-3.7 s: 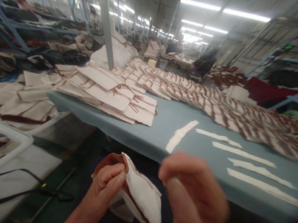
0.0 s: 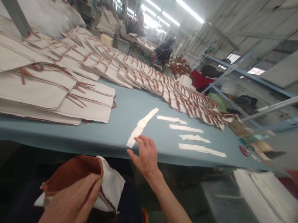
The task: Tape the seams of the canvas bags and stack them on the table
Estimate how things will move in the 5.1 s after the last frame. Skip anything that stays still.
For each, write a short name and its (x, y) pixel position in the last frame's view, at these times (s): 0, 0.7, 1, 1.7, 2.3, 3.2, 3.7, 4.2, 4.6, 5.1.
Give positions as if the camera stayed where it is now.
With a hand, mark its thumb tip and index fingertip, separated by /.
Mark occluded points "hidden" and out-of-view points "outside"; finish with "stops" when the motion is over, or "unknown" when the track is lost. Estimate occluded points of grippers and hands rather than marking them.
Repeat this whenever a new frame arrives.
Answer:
cream canvas bag with brown trim: (91, 185) (101, 175) (111, 172) (111, 172) (111, 172) (111, 172) (103, 189) (91, 214) (82, 205) (93, 163)
white tape strip: (149, 118) (149, 118) (149, 118) (150, 117) (149, 117) (176, 88) (122, 136) (110, 158) (136, 119) (149, 98)
left hand: (98, 186)/(104, 187) (121, 157)/(124, 152) (127, 149)/(127, 138) (128, 152)/(129, 143) stops
right hand: (130, 148)/(133, 141) (135, 142)/(134, 145) (136, 140)/(135, 146) (137, 140)/(135, 144) (153, 113)/(152, 115) (181, 79)/(179, 81) (128, 123)/(123, 132) (87, 170)/(93, 171) (130, 109)/(134, 117) (161, 83)/(161, 86)

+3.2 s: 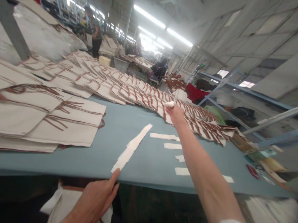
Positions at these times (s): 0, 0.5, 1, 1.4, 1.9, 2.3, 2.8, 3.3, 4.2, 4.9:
cream canvas bag with brown trim: (70, 203) outside outside outside (62, 206) (55, 219) (58, 222) (58, 222) outside outside
white tape strip: (169, 105) (94, 175) (64, 219) (116, 148) (141, 116) (154, 103) (132, 121) (44, 197) outside outside
short white tape piece: hidden hidden hidden hidden (106, 146) (104, 142) (96, 149) stops
right hand: (172, 97)/(170, 99) (82, 175)/(90, 174) outside (100, 143)/(111, 150) (152, 102)/(153, 104) (158, 97)/(157, 99) (124, 113)/(132, 123) unknown

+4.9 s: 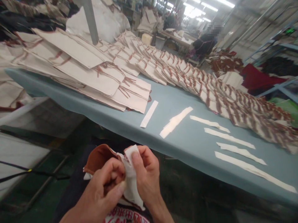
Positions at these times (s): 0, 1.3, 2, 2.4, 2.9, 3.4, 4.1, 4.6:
cream canvas bag with brown trim: (116, 173) (110, 170) (112, 178) (113, 177) (113, 176) (112, 175) (103, 176) (110, 181)
white tape strip: (131, 162) (127, 188) (126, 175) (127, 173) (125, 171) (124, 173) (120, 184) (111, 199)
left hand: (124, 178)/(120, 183) (111, 160)/(112, 178) (118, 162)/(105, 183) (118, 162)/(106, 181) (114, 162)/(105, 182) (115, 169)/(118, 181) (115, 168)/(117, 179) (118, 172)/(115, 178)
right hand: (130, 152)/(125, 161) (119, 183)/(125, 196) (124, 172)/(126, 183) (123, 168)/(125, 178) (120, 166)/(126, 177) (118, 168)/(124, 175) (118, 168)/(124, 171) (114, 171)/(123, 175)

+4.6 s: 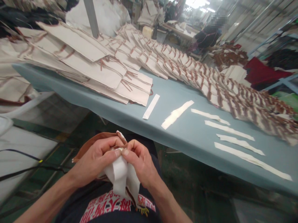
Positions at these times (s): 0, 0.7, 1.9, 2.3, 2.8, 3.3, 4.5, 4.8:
cream canvas bag with brown trim: (116, 164) (121, 162) (123, 162) (123, 161) (124, 163) (124, 164) (120, 162) (127, 164)
white tape strip: (120, 173) (117, 170) (121, 172) (121, 172) (123, 174) (122, 175) (129, 179) (125, 176)
left hand: (125, 152)/(121, 158) (120, 150)/(116, 160) (125, 152)/(118, 163) (126, 150)/(117, 162) (127, 153)/(118, 164) (127, 153)/(119, 164) (138, 155)/(133, 164) (134, 155)/(126, 163)
right hand: (122, 151)/(128, 156) (121, 147)/(121, 150) (126, 152)/(124, 154) (124, 151)/(124, 153) (128, 151)/(125, 154) (128, 148)/(130, 153) (136, 146)/(138, 155) (133, 142)/(133, 148)

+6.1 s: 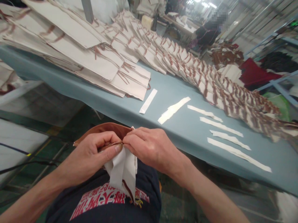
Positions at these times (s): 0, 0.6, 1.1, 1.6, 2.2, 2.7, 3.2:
cream canvas bag with brown trim: (119, 158) (116, 160) (118, 164) (117, 164) (118, 163) (116, 161) (115, 163)
white tape strip: (118, 168) (117, 174) (118, 173) (118, 175) (121, 180) (121, 181) (124, 180)
left hand: (125, 147)/(114, 157) (125, 153)/(116, 162) (124, 150)/(118, 159) (120, 139)/(114, 166) (120, 161)/(107, 176) (119, 160)/(106, 176) (118, 157)/(102, 173)
right hand: (125, 140)/(127, 148) (128, 146)/(125, 151) (126, 148)/(124, 151) (122, 156)/(124, 158) (123, 155)/(128, 166) (124, 162)/(129, 167) (129, 159)/(125, 167)

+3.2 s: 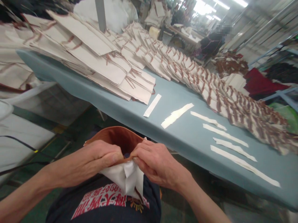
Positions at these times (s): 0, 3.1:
cream canvas bag with brown trim: (121, 161) (107, 71)
left hand: (125, 155)/(108, 170) (106, 76)/(102, 71)
right hand: (134, 159)/(130, 167) (112, 80)/(114, 80)

